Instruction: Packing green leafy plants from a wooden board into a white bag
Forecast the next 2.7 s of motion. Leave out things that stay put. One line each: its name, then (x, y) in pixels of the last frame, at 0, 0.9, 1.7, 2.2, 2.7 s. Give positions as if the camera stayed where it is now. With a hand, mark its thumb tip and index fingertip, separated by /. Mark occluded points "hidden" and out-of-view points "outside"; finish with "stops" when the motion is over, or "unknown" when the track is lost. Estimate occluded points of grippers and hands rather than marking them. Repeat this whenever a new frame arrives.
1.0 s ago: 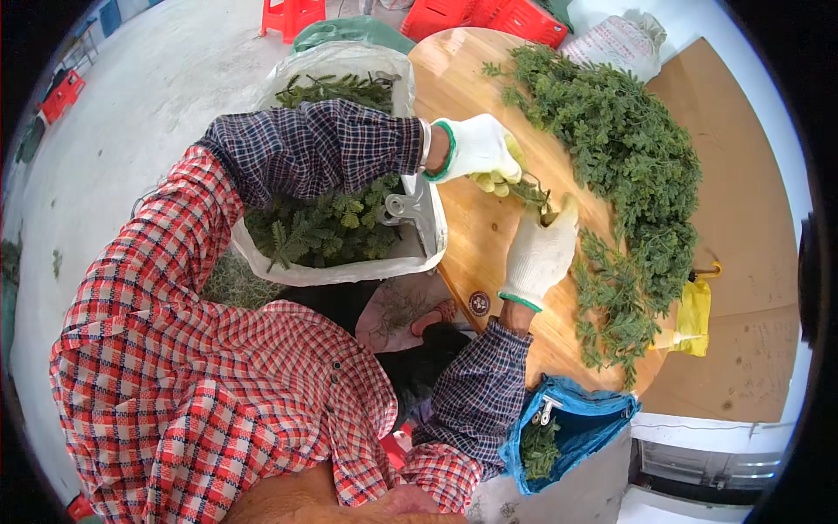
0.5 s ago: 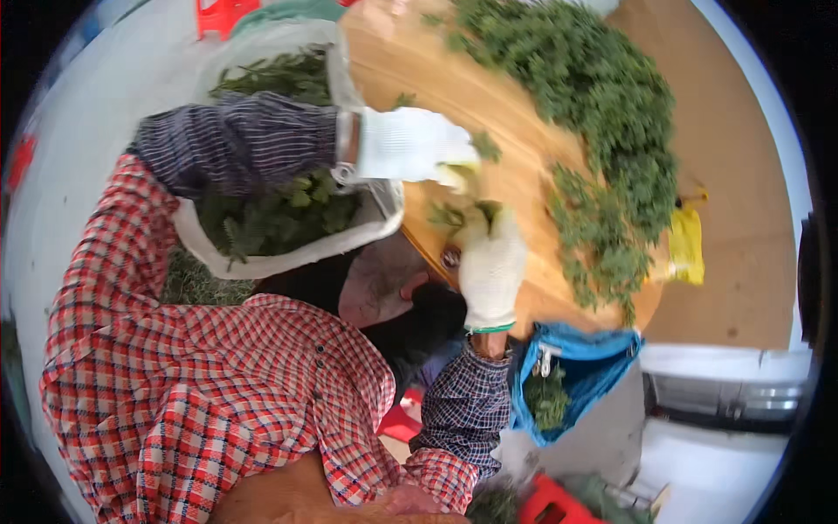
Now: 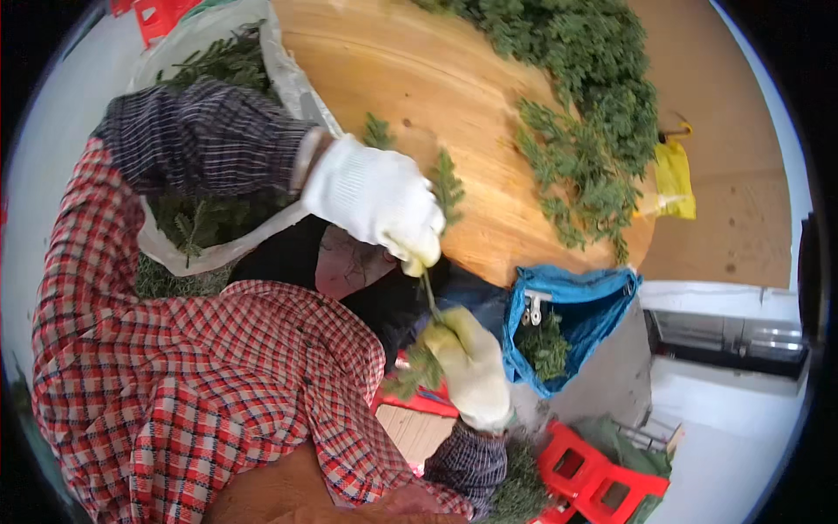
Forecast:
green leafy sprig bunch: (416, 367) (426, 188) (342, 286) (411, 275) (200, 85)
thin bare green stem: hidden hidden (407, 163) (129, 197) hidden
left hand: (402, 251)/(413, 244) (536, 94)/(529, 121) (386, 164)/(387, 181) (130, 190)/(136, 172) (182, 290)/(183, 271)
right hand: (433, 339)/(428, 338) (476, 155)/(505, 125) (345, 236)/(335, 231) (395, 269)/(393, 258) (236, 41)/(255, 25)

